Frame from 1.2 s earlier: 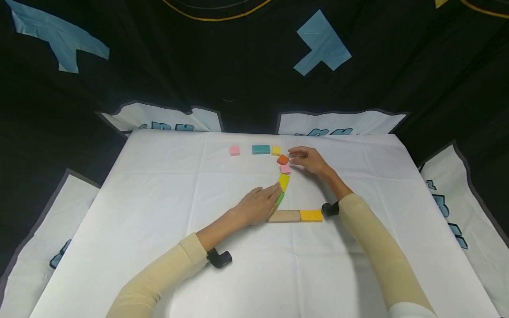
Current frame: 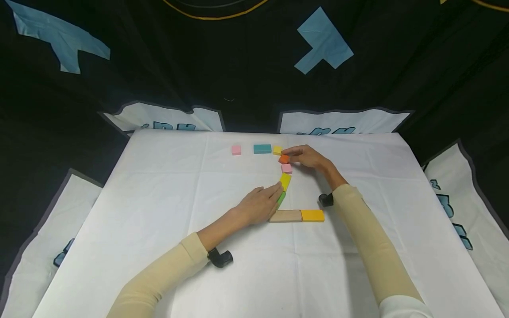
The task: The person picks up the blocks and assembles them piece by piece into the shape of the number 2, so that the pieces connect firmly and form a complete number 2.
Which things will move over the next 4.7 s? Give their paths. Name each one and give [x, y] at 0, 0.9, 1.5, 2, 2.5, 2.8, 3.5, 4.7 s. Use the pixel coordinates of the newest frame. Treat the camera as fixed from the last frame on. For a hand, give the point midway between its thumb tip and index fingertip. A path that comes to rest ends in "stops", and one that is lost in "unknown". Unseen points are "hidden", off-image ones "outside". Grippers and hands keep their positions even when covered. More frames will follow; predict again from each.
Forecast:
right hand: [279, 157] [278, 157] [278, 157] [277, 158] [276, 158] [277, 155] [274, 149] [273, 149]

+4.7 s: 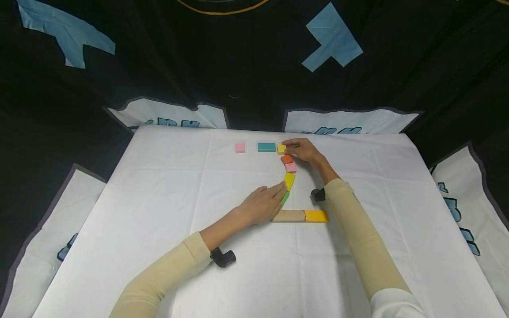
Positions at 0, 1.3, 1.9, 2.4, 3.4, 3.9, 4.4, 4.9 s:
right hand: [278, 148] [278, 148] [278, 149] [278, 148] [277, 149] [278, 145] [278, 160] [277, 162]

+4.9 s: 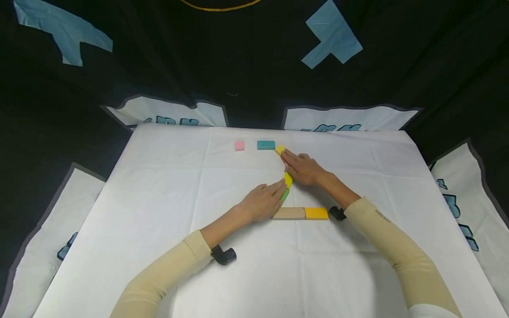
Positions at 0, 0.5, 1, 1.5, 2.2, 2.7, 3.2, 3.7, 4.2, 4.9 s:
left hand: [278, 193] [279, 193] [273, 171] [259, 142] [260, 142] [258, 144] [257, 144] [258, 145] [259, 145] [259, 140]

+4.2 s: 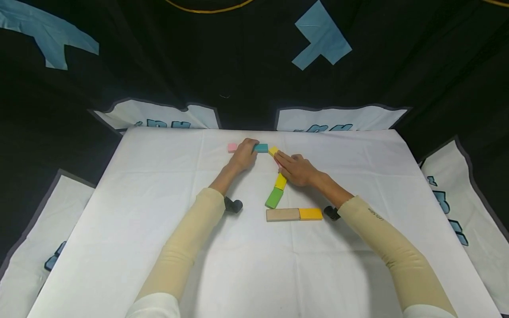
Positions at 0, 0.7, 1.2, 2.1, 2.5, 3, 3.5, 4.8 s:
pink square block: [232, 148] [232, 148] [232, 148] [234, 147] [240, 147] [242, 147] stops
left hand: [252, 146] [252, 141] [233, 140] [227, 146] [232, 147] [236, 147] stops

